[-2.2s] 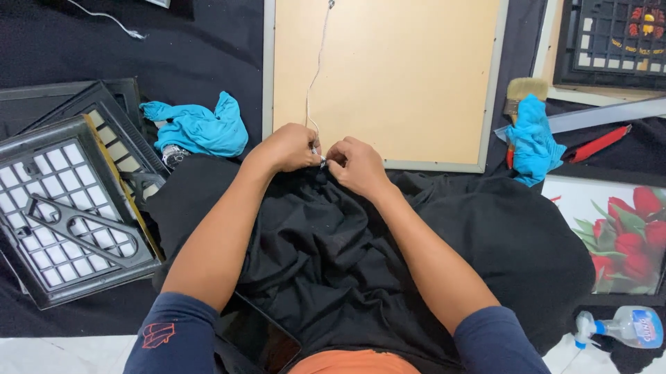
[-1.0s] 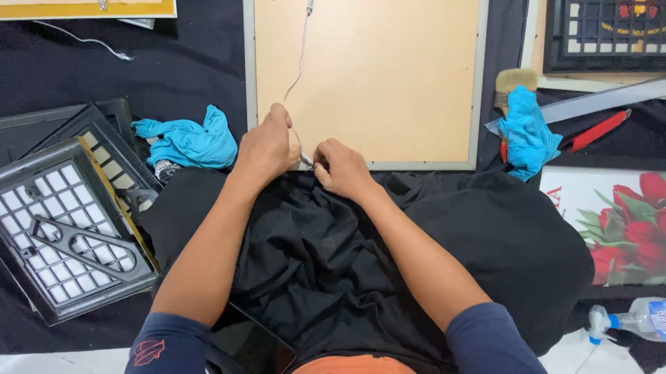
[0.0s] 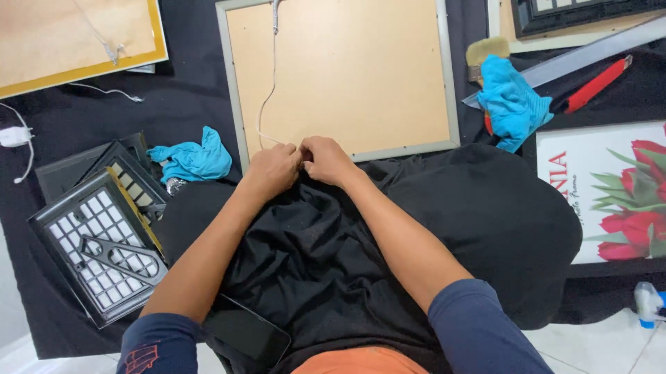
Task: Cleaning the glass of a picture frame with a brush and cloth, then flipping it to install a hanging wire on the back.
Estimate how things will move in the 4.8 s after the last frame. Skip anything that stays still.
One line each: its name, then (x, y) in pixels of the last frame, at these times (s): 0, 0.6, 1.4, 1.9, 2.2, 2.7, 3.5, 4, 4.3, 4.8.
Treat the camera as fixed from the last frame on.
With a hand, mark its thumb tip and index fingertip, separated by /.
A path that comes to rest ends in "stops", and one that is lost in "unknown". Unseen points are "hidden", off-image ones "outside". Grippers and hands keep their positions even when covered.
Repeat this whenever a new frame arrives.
left hand: (294, 169)/(293, 163) (294, 161)/(292, 161) (297, 159)/(294, 158) (295, 164)/(287, 160) (290, 158)/(284, 157) (284, 160)/(287, 152) stops

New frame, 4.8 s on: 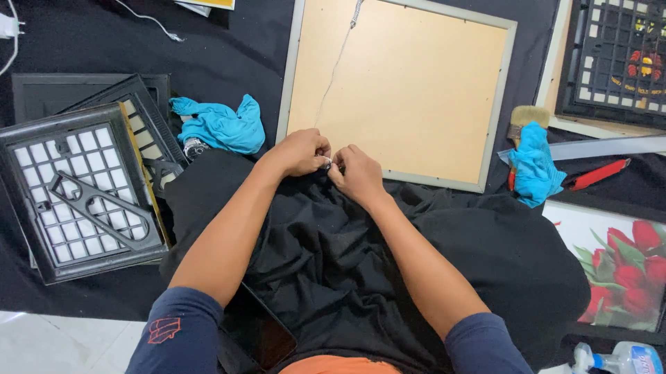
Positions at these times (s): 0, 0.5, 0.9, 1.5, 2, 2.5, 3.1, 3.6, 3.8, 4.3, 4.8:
right hand: (333, 167)/(338, 165) (334, 168)/(341, 164) (333, 167)/(340, 163) (332, 167)/(341, 162) (343, 162)/(342, 157) (342, 166)/(340, 158) (348, 163)/(342, 157) stops

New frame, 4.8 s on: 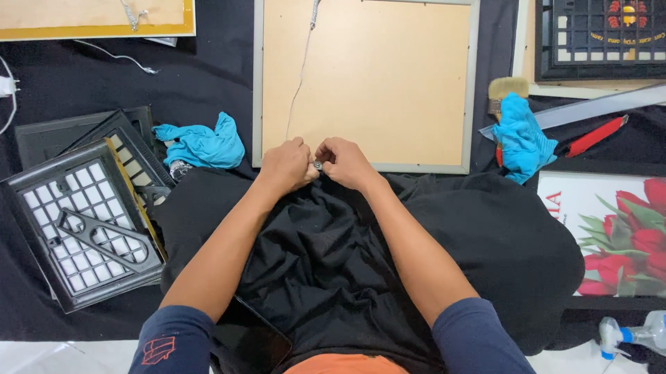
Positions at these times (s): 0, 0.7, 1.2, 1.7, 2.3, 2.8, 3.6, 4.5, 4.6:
left hand: (309, 165)/(302, 163) (306, 161)/(301, 161) (305, 163)/(305, 160) (308, 167)/(302, 167) (305, 165)/(301, 165) (305, 158)/(302, 159) (298, 152)/(296, 158) (302, 165)/(300, 164) (302, 166)/(300, 166)
right hand: (325, 161)/(319, 157) (323, 162)/(318, 157) (315, 164)/(314, 159) (316, 160)/(316, 157) (317, 164)/(316, 161) (319, 163)/(314, 157) (322, 158)/(313, 160) (308, 169)/(314, 164) (307, 170)/(314, 165)

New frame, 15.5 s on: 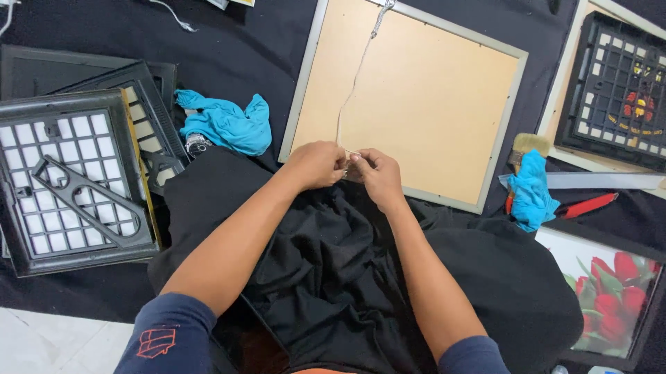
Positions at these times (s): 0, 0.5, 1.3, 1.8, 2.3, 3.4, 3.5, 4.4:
left hand: (341, 172)/(341, 169) (346, 171)/(340, 168) (341, 147)/(339, 156) (351, 152)/(348, 160) (344, 146)/(342, 154) (338, 140)/(336, 151) (337, 136)/(335, 148) (341, 133)/(340, 146)
right hand: (353, 153)/(350, 155) (352, 151)/(351, 161) (351, 169)/(346, 165) (350, 164)/(343, 159) (343, 169)/(342, 163) (343, 171)/(343, 153) (351, 165)/(350, 153) (357, 156)/(357, 147)

